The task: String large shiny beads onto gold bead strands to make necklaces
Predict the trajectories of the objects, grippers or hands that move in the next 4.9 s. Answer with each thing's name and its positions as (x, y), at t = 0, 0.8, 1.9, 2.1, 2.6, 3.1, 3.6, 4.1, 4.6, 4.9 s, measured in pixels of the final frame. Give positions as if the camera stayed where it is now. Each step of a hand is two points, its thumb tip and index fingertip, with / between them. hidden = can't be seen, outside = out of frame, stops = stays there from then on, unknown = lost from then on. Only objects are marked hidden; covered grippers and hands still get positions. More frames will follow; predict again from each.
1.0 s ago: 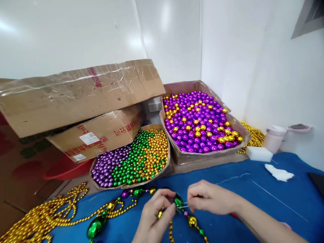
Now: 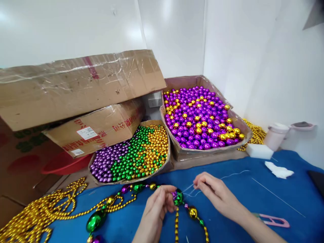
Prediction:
purple, green and gold bead necklace: (152, 187) (155, 186) (149, 188) (154, 188) (154, 188) (150, 189) (155, 187) (157, 185) (159, 184) (161, 181)
thin white thread: (225, 177) (223, 177) (225, 178) (227, 179) (225, 180) (221, 180) (235, 177) (231, 192) (228, 190) (218, 180)
left hand: (164, 187)/(175, 191) (171, 190)/(172, 198) (167, 192)/(167, 200) (162, 193)/(164, 202) (163, 203)/(161, 217) (172, 194)/(177, 192) (195, 202)/(193, 195) (190, 190)/(191, 188) (192, 195)/(193, 189) (187, 199)/(185, 185)
right hand: (199, 185)/(197, 191) (178, 195)/(173, 197) (188, 188)/(186, 194) (199, 176)/(196, 181) (195, 181)/(198, 190) (181, 196)/(181, 207) (189, 166)/(188, 176) (187, 145)/(187, 154) (188, 146)/(187, 152) (229, 190)/(229, 191)

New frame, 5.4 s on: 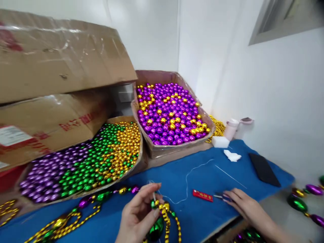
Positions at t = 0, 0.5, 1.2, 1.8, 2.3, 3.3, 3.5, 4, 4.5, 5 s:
purple, green and gold bead necklace: (123, 191) (118, 193) (118, 192) (119, 192) (121, 191) (115, 194) (115, 195) (115, 194) (117, 194) (106, 205)
pink thread snips: (225, 198) (187, 211) (181, 219) (199, 190) (208, 187) stops
red lighter: (202, 196) (202, 196) (202, 196) (202, 196) (199, 194) (178, 200) (178, 200) (178, 201) (182, 200) (175, 210)
left hand: (160, 209)/(156, 188) (163, 229)/(169, 209) (158, 222)/(174, 205) (155, 221)/(169, 197) (158, 212)/(164, 188) (154, 215)/(166, 187) (154, 216)/(166, 187) (155, 216)/(167, 186) (155, 216)/(168, 186) (148, 182)/(145, 154)
right hand: (229, 199)/(222, 195) (187, 212)/(179, 212) (177, 228)/(171, 227) (195, 195)/(192, 191) (202, 197)/(196, 189) (171, 204)/(177, 208) (173, 203)/(177, 207) (172, 204)/(177, 206) (176, 205)/(180, 206) (165, 219)/(167, 214)

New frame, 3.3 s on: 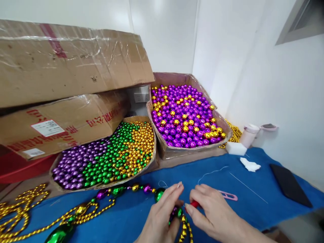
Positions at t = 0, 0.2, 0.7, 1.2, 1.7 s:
purple, green and gold bead necklace: (135, 188) (135, 188) (136, 187) (138, 188) (131, 196)
red lighter: (195, 203) (195, 204) (195, 205) (200, 204) (195, 212)
left hand: (171, 214)/(184, 188) (170, 215)/(184, 187) (172, 215)/(186, 187) (172, 215)/(186, 187) (168, 180)/(167, 152)
right hand: (189, 206)/(193, 211) (190, 205)/(193, 210) (189, 206)/(193, 209) (194, 208)/(197, 209) (184, 219)/(186, 215)

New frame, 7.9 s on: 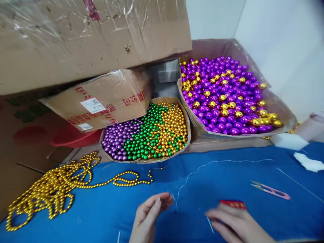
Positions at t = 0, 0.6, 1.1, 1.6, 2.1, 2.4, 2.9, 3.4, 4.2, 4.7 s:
long gold bead strand: (53, 188) (53, 188) (63, 181) (51, 191) (33, 202) (31, 204) (34, 201) (38, 201) (37, 198) (33, 200)
thin white thread: (197, 169) (201, 162) (204, 164) (202, 168) (187, 183) (227, 204) (222, 215) (232, 222) (234, 210) (238, 206)
left hand: (161, 196)/(168, 194) (168, 169)/(169, 163) (165, 172)/(166, 173) (154, 190)/(155, 190) (154, 193)/(155, 196) (163, 194)/(160, 198) (147, 193)/(144, 192) (161, 196)/(161, 203) (173, 201)/(173, 207) (171, 200)/(171, 206)

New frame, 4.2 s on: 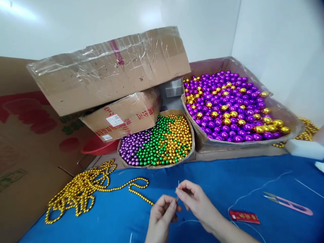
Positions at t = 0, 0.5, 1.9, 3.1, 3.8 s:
long gold bead strand: (81, 188) (78, 189) (78, 192) (77, 193) (77, 194)
right hand: (177, 190)/(178, 196) (189, 189)/(184, 179) (183, 204)/(181, 209) (180, 200)/(177, 206) (181, 176)/(184, 182)

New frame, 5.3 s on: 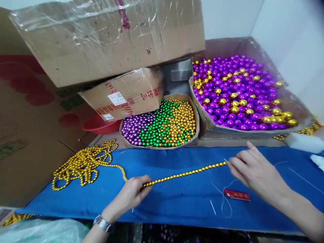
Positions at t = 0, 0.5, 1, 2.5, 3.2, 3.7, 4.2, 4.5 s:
pink thread snips: (281, 186) (281, 186) (281, 186) (281, 186) (281, 186) (281, 182) (200, 160) (193, 161)
long gold bead strand: (84, 163) (95, 166) (96, 164) (82, 163) (97, 156) (106, 151) (84, 162) (88, 160)
thin white thread: (225, 196) (226, 185) (223, 186) (226, 190) (236, 145) (253, 151) stops
short gold bead strand: hidden hidden hidden (185, 163) (225, 152) (238, 153) stops
left hand: (154, 187)/(153, 191) (135, 208)/(138, 205) (139, 205)/(138, 209) (157, 169)/(158, 172) unknown
right hand: (230, 163)/(234, 168) (219, 201)/(221, 206) (220, 205)/(221, 209) (204, 154)/(203, 148) (247, 147)/(246, 143) (278, 184)/(270, 177) (196, 165)/(196, 160) (190, 165)/(191, 160)

